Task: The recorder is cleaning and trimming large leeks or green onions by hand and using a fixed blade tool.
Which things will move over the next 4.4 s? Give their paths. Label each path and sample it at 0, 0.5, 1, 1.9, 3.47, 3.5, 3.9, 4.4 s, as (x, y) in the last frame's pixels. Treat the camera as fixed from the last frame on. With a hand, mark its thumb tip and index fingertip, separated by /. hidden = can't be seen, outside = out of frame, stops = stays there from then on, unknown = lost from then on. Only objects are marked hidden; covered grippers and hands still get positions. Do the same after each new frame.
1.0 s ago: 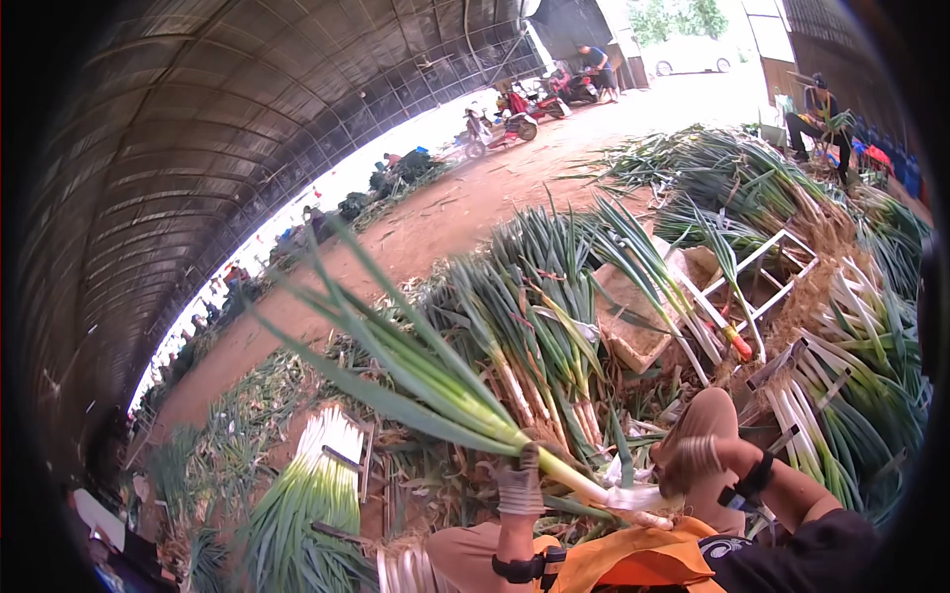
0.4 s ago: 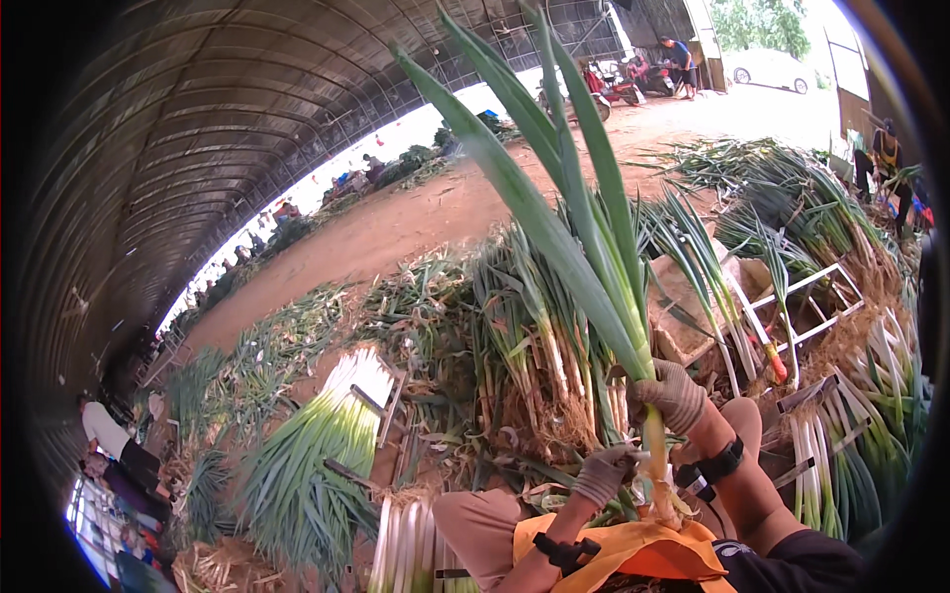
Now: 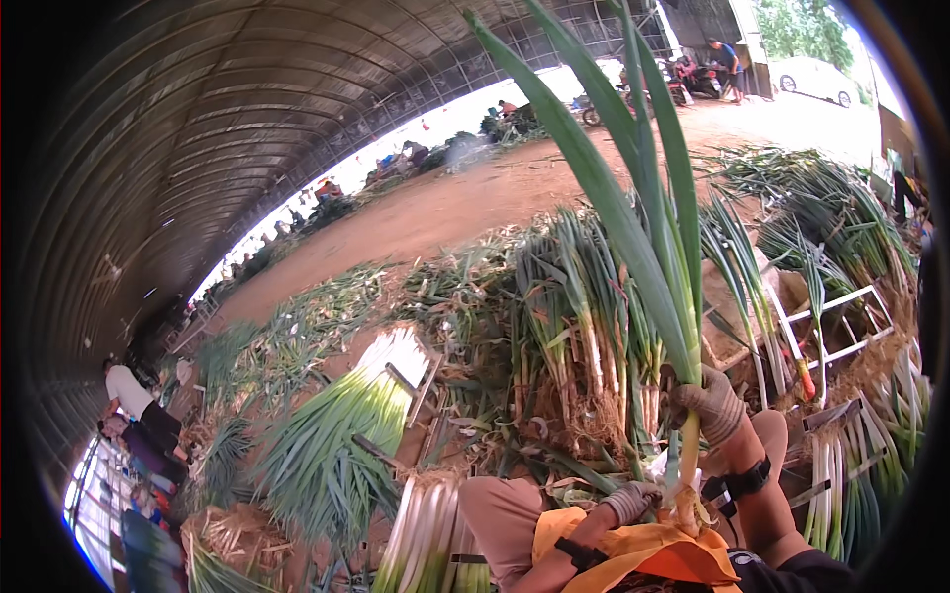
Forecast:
large leek with long green leaves: (680, 329) (702, 328) (693, 335) (749, 316) (760, 359) (760, 360) (732, 339) (695, 315)
left hand: (656, 497)/(657, 499) (599, 510)/(592, 502) (698, 484)/(699, 479) (638, 519)/(630, 522) (580, 555)/(583, 549) (565, 544)/(567, 535) (655, 502)/(653, 476) (627, 537)/(643, 515)
right hand: (678, 391)/(669, 378) (697, 391)/(684, 371) (687, 395)/(677, 376) (731, 351)/(728, 343) (742, 365)/(743, 377) (742, 365)/(744, 377) (711, 337)/(711, 353) (689, 336)/(661, 330)

